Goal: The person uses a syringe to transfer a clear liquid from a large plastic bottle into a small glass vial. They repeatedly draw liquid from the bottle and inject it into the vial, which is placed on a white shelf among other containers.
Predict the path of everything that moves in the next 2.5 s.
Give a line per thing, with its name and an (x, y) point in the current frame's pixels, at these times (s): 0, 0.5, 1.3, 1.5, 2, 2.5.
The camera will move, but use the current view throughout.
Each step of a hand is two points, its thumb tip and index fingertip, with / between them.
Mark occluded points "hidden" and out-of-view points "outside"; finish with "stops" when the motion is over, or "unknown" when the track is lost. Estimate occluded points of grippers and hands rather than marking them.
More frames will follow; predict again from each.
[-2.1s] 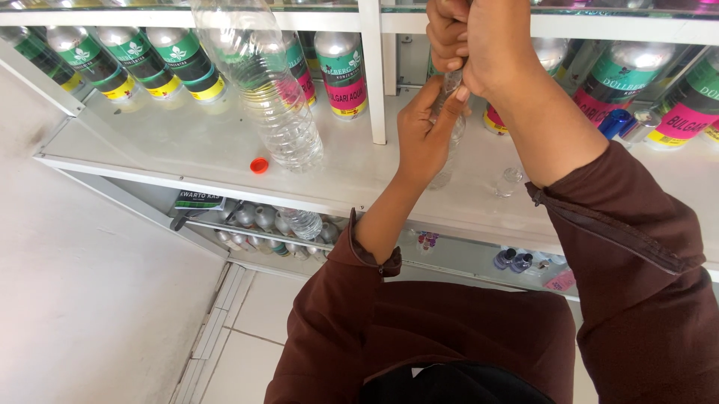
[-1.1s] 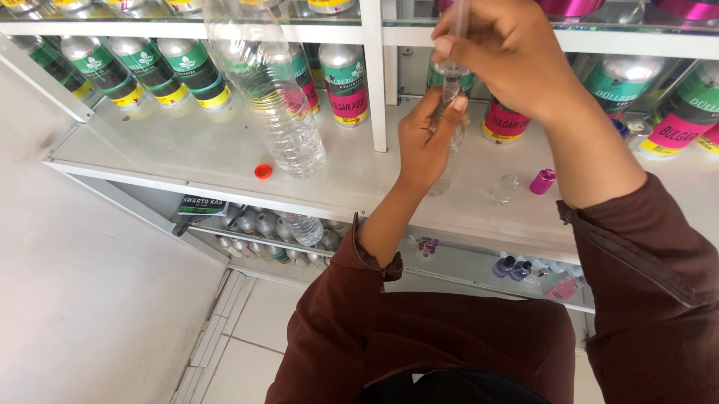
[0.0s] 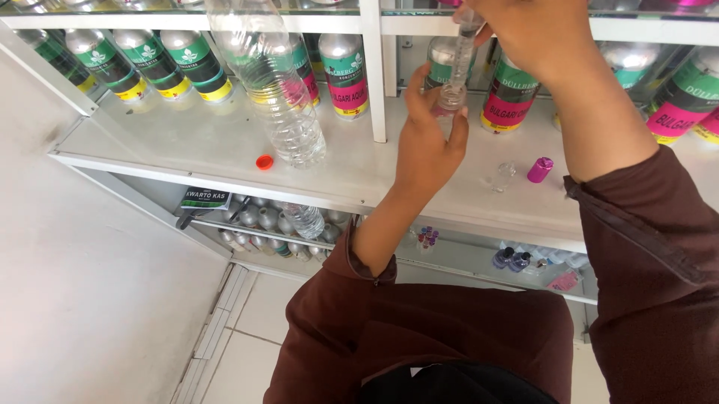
clear plastic syringe: (463, 50) (481, 28) (577, 61) (569, 75) (578, 69) (596, 58)
left hand: (463, 112)/(427, 63) (491, 131)/(417, 74) (453, 173)/(411, 126) (450, 171)/(403, 128) (466, 177)/(406, 139) (369, 364)/(365, 352)
right hand: outside outside (573, 26)/(552, 30) (578, 44)/(550, 32) (581, 61)/(608, 1) (591, 36)/outside

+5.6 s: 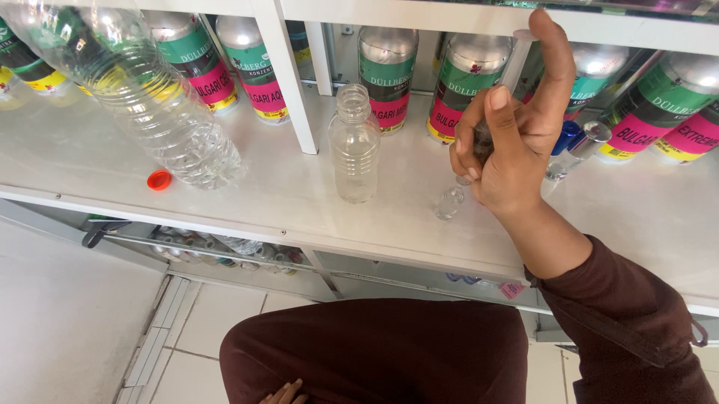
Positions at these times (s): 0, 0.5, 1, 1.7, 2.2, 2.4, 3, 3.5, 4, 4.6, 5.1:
clear plastic syringe: (492, 114) (490, 117) (490, 116) (488, 120) (488, 121) (488, 123) (484, 124) (486, 119) (488, 119) (493, 111) (526, 106)
right hand: (504, 94)/(542, 26) (501, 97)/(527, 42) (498, 96)/(533, 38) (501, 95)/(520, 49) (507, 94)/(518, 53) (508, 95)/(515, 59) (503, 97)/(509, 63) (519, 86)/(495, 53) (529, 86)/(476, 100) (539, 68)/(482, 76) (539, 73)/(525, 60)

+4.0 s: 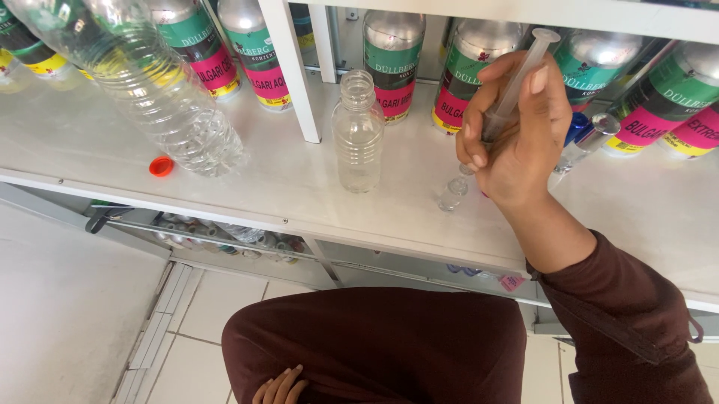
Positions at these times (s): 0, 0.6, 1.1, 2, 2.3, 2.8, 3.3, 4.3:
clear plastic syringe: (502, 107) (508, 98) (543, 93) (523, 95) (522, 78) (401, 23) (393, 34) (494, 85)
small glass vial: (453, 194) (453, 194) (453, 194) (450, 195) (451, 198) (448, 205) stops
left hand: (299, 390)/(301, 383) (319, 358)/(314, 361) (477, 237)/(441, 177) (467, 213)/(455, 187) (467, 214)/(455, 191) (463, 216)/(451, 197) (459, 219)/(450, 197) (460, 225)/(451, 201)
right hand: (547, 72)/(490, 87) (559, 52)/(498, 61) (558, 58)/(543, 44) (534, 59)/(523, 49) (539, 39)/(526, 35) outside outside (544, 3)/(513, 25)

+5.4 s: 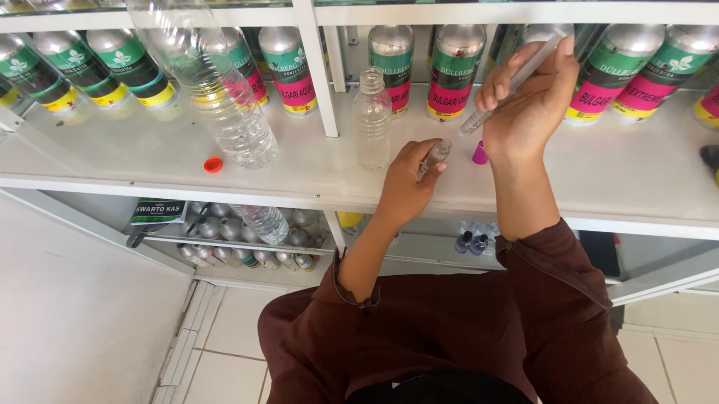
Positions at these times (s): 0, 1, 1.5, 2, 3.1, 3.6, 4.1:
clear plastic syringe: (508, 88) (505, 108) (512, 120) (515, 119) (514, 126) (479, 105) (503, 110)
left hand: (442, 167)/(442, 141) (445, 173)/(449, 146) (445, 176)/(455, 151) (448, 177)/(450, 158) (448, 179)/(451, 165) (446, 172)/(443, 147) (450, 176)/(451, 153)
right hand: (576, 46)/(520, 72) (589, 74)/(534, 68) (586, 85)/(547, 94) (582, 87)/(548, 88) (593, 92)/(556, 85) (514, 47)/(504, 60) (545, 63)/(543, 61)

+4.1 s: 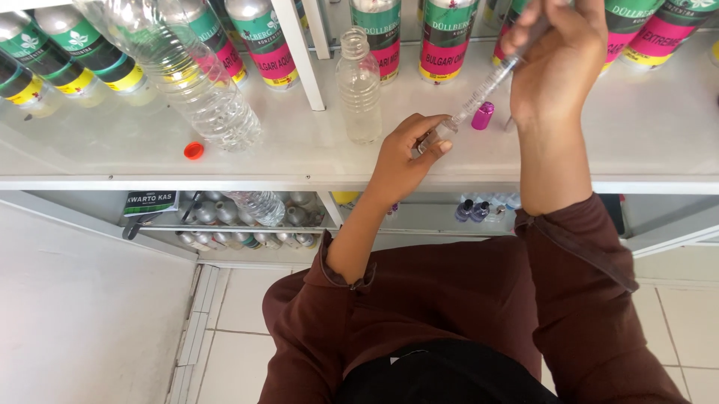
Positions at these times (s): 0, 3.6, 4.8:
clear plastic syringe: (506, 65) outside hidden
right hand: (555, 4)/(552, 1) outside unknown

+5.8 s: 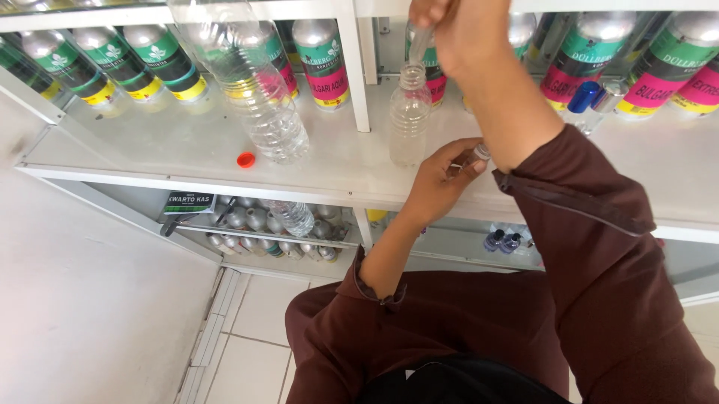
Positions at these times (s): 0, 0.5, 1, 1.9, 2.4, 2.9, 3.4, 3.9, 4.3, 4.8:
clear plastic syringe: (425, 28) (423, 32) (419, 34) (416, 27) (558, 52) (577, 118) (571, 143) (561, 150) (556, 151) (550, 156)
left hand: (484, 164)/(486, 142) (486, 164)/(485, 145) (484, 164)/(483, 141) (483, 162)/(484, 141) (481, 167)/(483, 143) (489, 171)/(500, 143) (489, 171)/(487, 157) (487, 167)/(485, 155) (485, 168)/(486, 158) (483, 167)/(485, 164)
right hand: outside outside/(422, 12) outside/(425, 6) outside/(426, 5) (598, 12)/outside (631, 102)/(600, 96) (624, 141)/(605, 133) (614, 147)/(595, 140) (601, 143)/(588, 130) (596, 145)/(580, 138)

